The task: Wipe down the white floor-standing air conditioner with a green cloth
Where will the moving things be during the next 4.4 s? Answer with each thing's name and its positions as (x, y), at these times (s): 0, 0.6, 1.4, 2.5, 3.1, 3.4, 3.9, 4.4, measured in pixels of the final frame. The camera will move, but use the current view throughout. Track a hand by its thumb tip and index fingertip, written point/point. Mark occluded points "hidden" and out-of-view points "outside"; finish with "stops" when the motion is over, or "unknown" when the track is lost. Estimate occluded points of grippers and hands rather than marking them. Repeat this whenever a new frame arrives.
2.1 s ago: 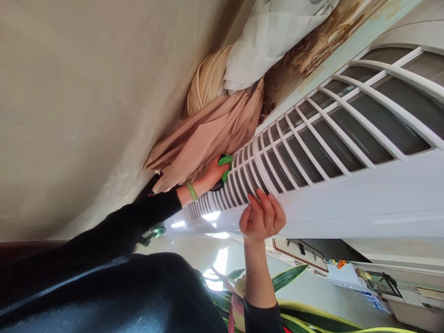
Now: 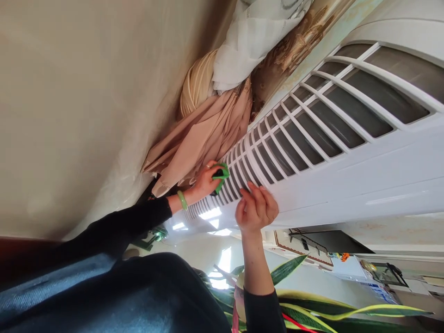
green cloth: (220, 177) (219, 180) (228, 203) (221, 200) (216, 174) (218, 162) stops
left hand: (219, 180)/(226, 174) (216, 180)/(224, 173) (227, 204)/(234, 200) (220, 199)/(227, 196) (217, 171)/(220, 170) (221, 159)/(220, 159) (219, 163)/(217, 165) (218, 164)/(217, 164)

